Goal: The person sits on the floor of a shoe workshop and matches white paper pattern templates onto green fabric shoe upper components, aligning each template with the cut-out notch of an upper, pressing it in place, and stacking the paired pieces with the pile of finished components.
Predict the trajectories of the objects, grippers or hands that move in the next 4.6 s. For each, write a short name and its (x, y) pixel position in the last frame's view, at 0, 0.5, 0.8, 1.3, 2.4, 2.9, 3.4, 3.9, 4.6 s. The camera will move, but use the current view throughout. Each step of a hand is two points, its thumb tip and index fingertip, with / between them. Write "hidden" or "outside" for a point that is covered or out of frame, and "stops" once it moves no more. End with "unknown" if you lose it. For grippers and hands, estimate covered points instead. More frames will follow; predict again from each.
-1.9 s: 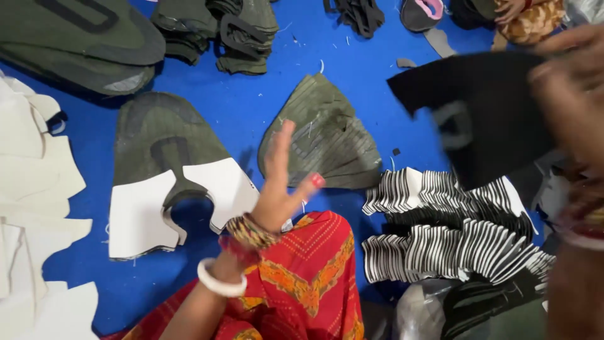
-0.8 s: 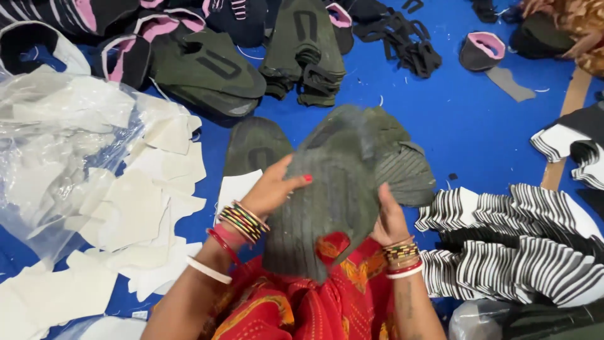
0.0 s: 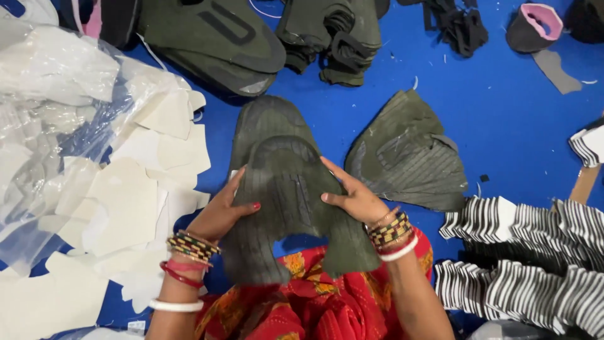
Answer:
green fabric shoe upper: (291, 203) (270, 156) (266, 150) (267, 141) stops
white paper template: hidden hidden hidden hidden hidden (301, 196) (327, 171) (319, 172) (315, 173)
left hand: (257, 209)/(246, 168) (250, 167)/(237, 135) (247, 164)/(233, 138) (227, 180)/(215, 148) (167, 245)/(161, 229) (304, 230)/(293, 198) (303, 205)/(301, 205) (309, 209)/(296, 186) (310, 210)/(303, 200)
right hand: (323, 200)/(322, 159) (304, 158)/(306, 122) (299, 156)/(300, 126) (314, 162)/(317, 139) (320, 205)/(314, 202) (328, 214)/(324, 212) (346, 188)/(347, 186) (341, 186)/(341, 183) (338, 189)/(340, 182)

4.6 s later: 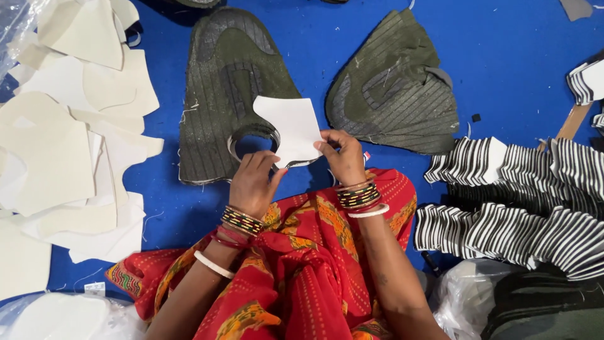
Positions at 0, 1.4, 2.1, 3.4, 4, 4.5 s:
white paper template: hidden hidden outside (182, 138) (190, 140) (187, 141)
left hand: (284, 171)/(276, 159) (91, 178)/(52, 168) outside/(14, 218) (185, 144)/(170, 117) (189, 142)/(183, 128) (188, 144)/(180, 128)
right hand: (317, 144)/(320, 136) (265, 126)/(275, 91) (267, 123)/(273, 91) (247, 158)/(244, 149) (244, 159)/(245, 152) (237, 161)/(245, 157)

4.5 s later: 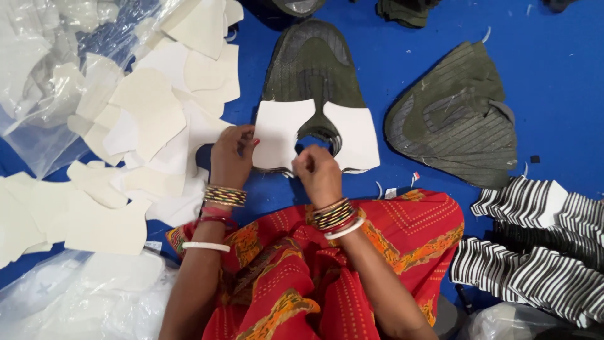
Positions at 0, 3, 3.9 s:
green fabric shoe upper: hidden outside (362, 205)
white paper template: (280, 132) (299, 156) (299, 156)
left hand: (255, 140)/(251, 124) (554, 253)/(557, 108) (366, 186)/(385, 144)
right hand: (294, 162)/(302, 160) outside (487, 103)/(430, 124)

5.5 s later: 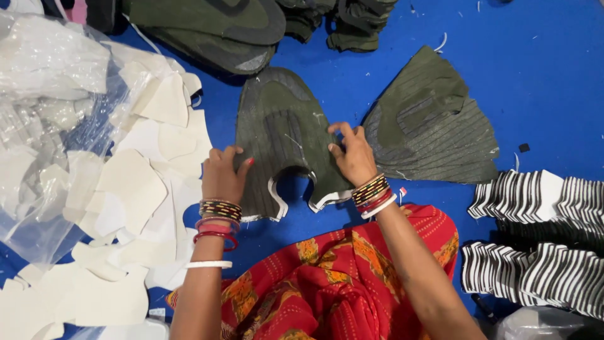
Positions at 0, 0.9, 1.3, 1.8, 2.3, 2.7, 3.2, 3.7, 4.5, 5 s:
green fabric shoe upper: (283, 142) (285, 128) stops
white paper template: hidden hidden hidden hidden (124, 254) (310, 228) (254, 208) (251, 170) (245, 174) (258, 174)
left hand: (248, 163)/(236, 146) (175, 200)/(171, 186) (174, 248)/(143, 228) (171, 246)/(132, 237) (101, 276)/(90, 266) (260, 251)/(244, 234) (260, 230)/(269, 224) (229, 191)/(226, 182) (228, 191)/(224, 190) (280, 165)/(270, 136)
right hand: (331, 148)/(331, 126) (346, 166)/(357, 148) (358, 182)/(374, 161) (372, 186)/(378, 173) (342, 223)/(339, 217) (311, 283)/(295, 251) (296, 233)/(304, 195) (280, 194)/(280, 187) (274, 195)/(280, 189) (284, 207)/(271, 195)

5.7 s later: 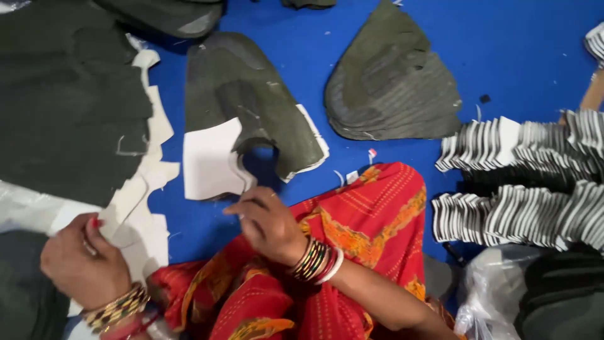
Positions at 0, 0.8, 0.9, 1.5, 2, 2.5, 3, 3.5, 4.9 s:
green fabric shoe upper: (243, 104) (243, 104) (243, 104) (243, 104) (243, 104) (243, 104) (243, 104) (243, 104) (233, 118)
white paper template: (212, 161) (212, 161) (212, 161) (212, 161) (212, 161) (212, 161) (212, 161) (212, 161) (225, 175)
white paper template: hidden (189, 245) (214, 213) (304, 127) (277, 133) (272, 131) (273, 131) (295, 128) (291, 143)
stack of green uppers paired with templates: (247, 119) (247, 119) (247, 119) (247, 119) (247, 119) (247, 119) (247, 119) (247, 119) (247, 137)
left hand: (96, 224)/(97, 213) (150, 259)/(159, 242) (171, 217)/(176, 198) (264, 165)/(235, 122) (270, 179)/(257, 148) (269, 179)/(265, 169) (271, 177)/(267, 170) (254, 165)/(241, 138) (255, 196)/(190, 178)
right hand: (246, 214)/(232, 207) (248, 232)/(254, 187) (261, 232)/(252, 221) (322, 151)/(320, 139) (302, 148)/(301, 140) (300, 146)/(306, 135) (301, 144)/(307, 130) (251, 143)/(246, 108) (319, 120)/(330, 105)

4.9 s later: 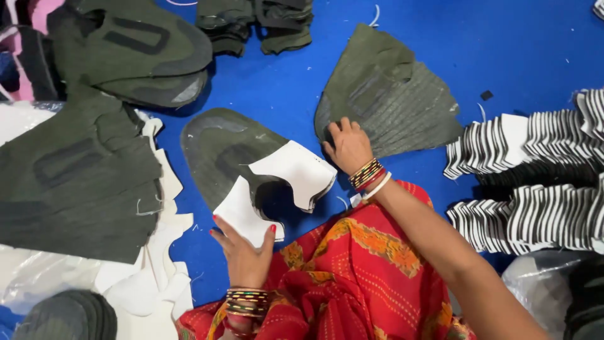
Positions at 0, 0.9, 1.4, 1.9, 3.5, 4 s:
green fabric shoe upper: (238, 161) (244, 130) stops
fanned bundle of green uppers: (80, 179) (80, 179) (76, 181) hidden (375, 108) (375, 108)
stack of green uppers paired with templates: (253, 176) (258, 149) stops
left hand: (273, 228)/(212, 220) (282, 159)/(267, 138) (48, 226)/(34, 247) unknown
right hand: (323, 144)/(331, 128) (343, 123)/(346, 121) (363, 143)/(357, 138) (190, 324)/(192, 164) (388, 74)/(392, 75) unknown

